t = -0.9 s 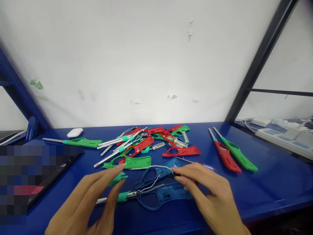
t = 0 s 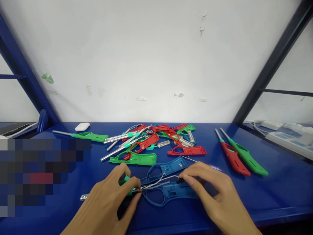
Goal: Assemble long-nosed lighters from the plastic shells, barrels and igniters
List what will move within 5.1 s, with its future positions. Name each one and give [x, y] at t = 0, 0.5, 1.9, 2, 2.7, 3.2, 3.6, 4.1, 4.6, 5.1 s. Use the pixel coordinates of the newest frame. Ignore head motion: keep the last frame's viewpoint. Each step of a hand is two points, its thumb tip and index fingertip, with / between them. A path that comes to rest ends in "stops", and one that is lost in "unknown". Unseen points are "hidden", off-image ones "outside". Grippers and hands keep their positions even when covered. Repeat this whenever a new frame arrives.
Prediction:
silver lighter barrel with green collar and wires: [115, 194] [114, 194] [114, 194] [113, 194] [114, 193] [116, 193] [115, 193] [114, 191] [115, 191] [109, 192]
small green plastic trigger: [126, 179] [126, 179] hidden hidden [130, 181] [136, 169] stops
small black piezo igniter: [180, 180] [178, 180] [163, 195] [163, 194] [167, 187] [170, 183] [173, 182] [169, 185] stops
left hand: [135, 189]/[138, 188] [136, 189]/[138, 192] [139, 186]/[146, 178] [140, 186]/[147, 177] [140, 190]/[147, 178] [140, 184]/[146, 169] [169, 186]/[174, 188] [165, 184]/[171, 183] [166, 186]/[172, 187] [151, 179]/[163, 176]
right hand: [185, 174]/[180, 182] [183, 176]/[177, 183] [168, 195]/[163, 196] [167, 196]/[161, 195] [175, 184]/[167, 188] [177, 180]/[170, 182] [178, 181]/[172, 182] [187, 166]/[181, 167] [171, 186]/[167, 186] [171, 185]/[169, 188]

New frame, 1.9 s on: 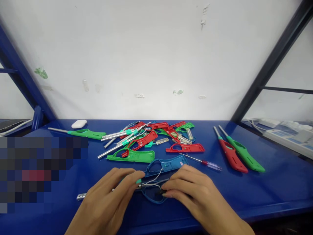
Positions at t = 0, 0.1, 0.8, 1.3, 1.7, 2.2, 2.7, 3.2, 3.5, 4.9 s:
silver lighter barrel with green collar and wires: [110, 191] [110, 191] [111, 191] [112, 190] [112, 190] [111, 189] [112, 188] [105, 190] [107, 190] [112, 183]
small green plastic trigger: hidden hidden [127, 179] [134, 167] stops
small black piezo igniter: [161, 192] [160, 191] [165, 184] [168, 180] [170, 179] [167, 182] [168, 183] [166, 184] [167, 177] [165, 176]
left hand: [137, 184]/[144, 176] [138, 183]/[145, 175] [137, 187]/[145, 175] [137, 181]/[144, 166] [167, 183]/[172, 185] [163, 182]/[169, 180] [164, 183]/[169, 184] [149, 177]/[160, 173] [151, 180]/[159, 184] [152, 180]/[156, 183]
right hand: [165, 192]/[160, 193] [165, 193]/[159, 192] [172, 181]/[165, 185] [175, 177]/[168, 179] [175, 178]/[170, 179] [185, 163]/[179, 164] [169, 183]/[164, 183] [169, 182]/[167, 185] [171, 175]/[168, 179] [171, 175]/[169, 179]

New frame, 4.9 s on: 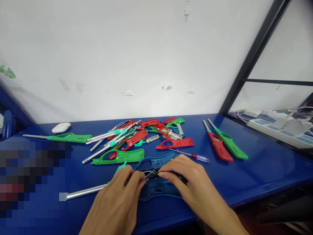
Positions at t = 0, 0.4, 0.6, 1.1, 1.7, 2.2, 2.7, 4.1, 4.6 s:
left hand: [138, 181]/[145, 183] [137, 180]/[146, 176] [136, 180]/[145, 179] [139, 180]/[146, 182] [141, 180]/[147, 181] [140, 182]/[148, 185] [143, 183]/[146, 189] [149, 184]/[143, 186] [143, 184]/[151, 179]
right hand: [160, 173]/[158, 178] [160, 173]/[157, 176] [160, 173]/[157, 176] [159, 172]/[155, 175] [158, 171]/[155, 174] [159, 170]/[155, 174] [158, 172]/[155, 177] [157, 175]/[154, 182] [157, 177]/[149, 173]

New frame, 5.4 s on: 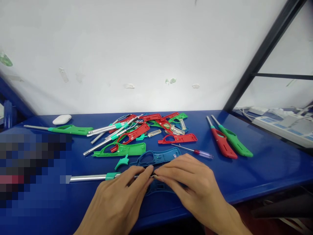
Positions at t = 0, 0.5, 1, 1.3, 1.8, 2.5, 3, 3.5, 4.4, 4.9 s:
small black piezo igniter: [154, 171] [155, 171] [155, 173] [155, 174] [154, 176] [154, 175] [155, 174] [159, 174] [159, 175] [159, 178]
left hand: [146, 180]/[153, 168] [140, 180]/[151, 171] [129, 183]/[151, 173] [132, 181]/[152, 173] [146, 189]/[152, 175] [136, 182]/[152, 175] [132, 178]/[153, 171] [129, 182]/[156, 170] [149, 184]/[157, 172] [136, 190]/[154, 182]
right hand: [160, 175]/[155, 176] [158, 175]/[158, 178] [158, 175]/[160, 180] [159, 172]/[163, 179] [158, 178]/[156, 178] [160, 171]/[161, 176] [160, 176]/[157, 174] [164, 172]/[161, 176] [166, 173]/[161, 178] [164, 177]/[159, 183]

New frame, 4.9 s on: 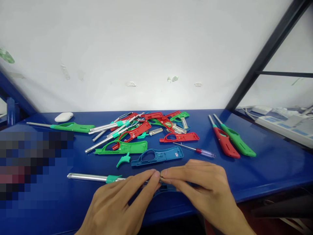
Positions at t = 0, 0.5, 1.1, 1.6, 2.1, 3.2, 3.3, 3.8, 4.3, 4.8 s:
left hand: [138, 187]/[156, 179] [152, 178]/[161, 174] [151, 181]/[158, 177] [152, 182]/[158, 178] [149, 180]/[156, 176] [143, 183]/[157, 178] [143, 182]/[157, 178] [142, 184]/[156, 178] [139, 182]/[156, 177] [138, 187]/[158, 179]
right hand: [166, 175]/[161, 180] [169, 177]/[161, 182] [164, 181]/[159, 181] [168, 177]/[163, 179] [168, 176]/[164, 178] [162, 176]/[162, 178] [164, 175]/[163, 179] [167, 173]/[165, 182] [162, 179]/[160, 169] [164, 175]/[159, 181]

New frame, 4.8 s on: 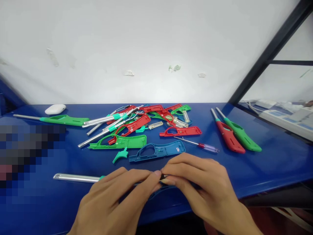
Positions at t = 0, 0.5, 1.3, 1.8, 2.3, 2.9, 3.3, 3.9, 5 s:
silver lighter barrel with green collar and wires: [89, 180] [89, 180] [89, 181] [88, 182] [86, 183] [84, 184] stops
left hand: [135, 186]/[158, 177] [132, 193]/[159, 181] [132, 196]/[159, 181] unknown
right hand: [165, 173]/[160, 180] [168, 173]/[160, 179] [168, 174]/[161, 179] [166, 171]/[161, 176] [163, 177]/[159, 173] [171, 173]/[163, 176] [168, 171]/[165, 177] [168, 169]/[164, 179] [162, 173]/[164, 174]

